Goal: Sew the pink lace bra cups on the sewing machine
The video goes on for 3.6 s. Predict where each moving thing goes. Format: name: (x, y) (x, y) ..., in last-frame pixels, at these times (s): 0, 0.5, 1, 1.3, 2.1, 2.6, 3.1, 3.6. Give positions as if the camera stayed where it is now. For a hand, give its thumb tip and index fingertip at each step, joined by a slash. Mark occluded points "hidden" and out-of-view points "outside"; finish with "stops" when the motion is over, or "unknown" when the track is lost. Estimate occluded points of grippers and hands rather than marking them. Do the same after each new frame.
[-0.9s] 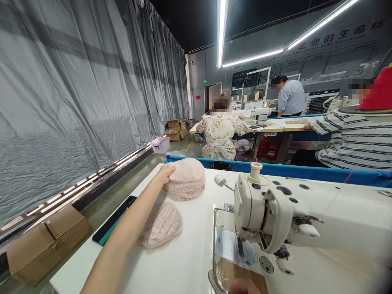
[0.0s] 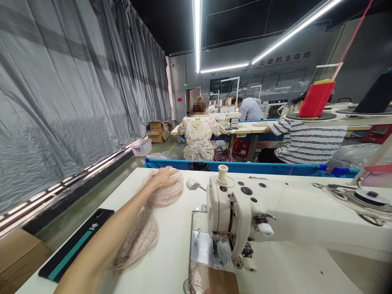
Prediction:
pink lace fabric piece: (138, 237) (138, 237) (135, 227) (136, 229) (132, 230) (131, 230) (138, 230) (137, 236)
left hand: (181, 172)/(180, 168) (147, 245)/(150, 243) (139, 245)/(147, 250) (144, 260)/(146, 253) (139, 250)/(144, 256) (141, 245)/(141, 250) (146, 228)/(140, 238) (124, 230)/(129, 233)

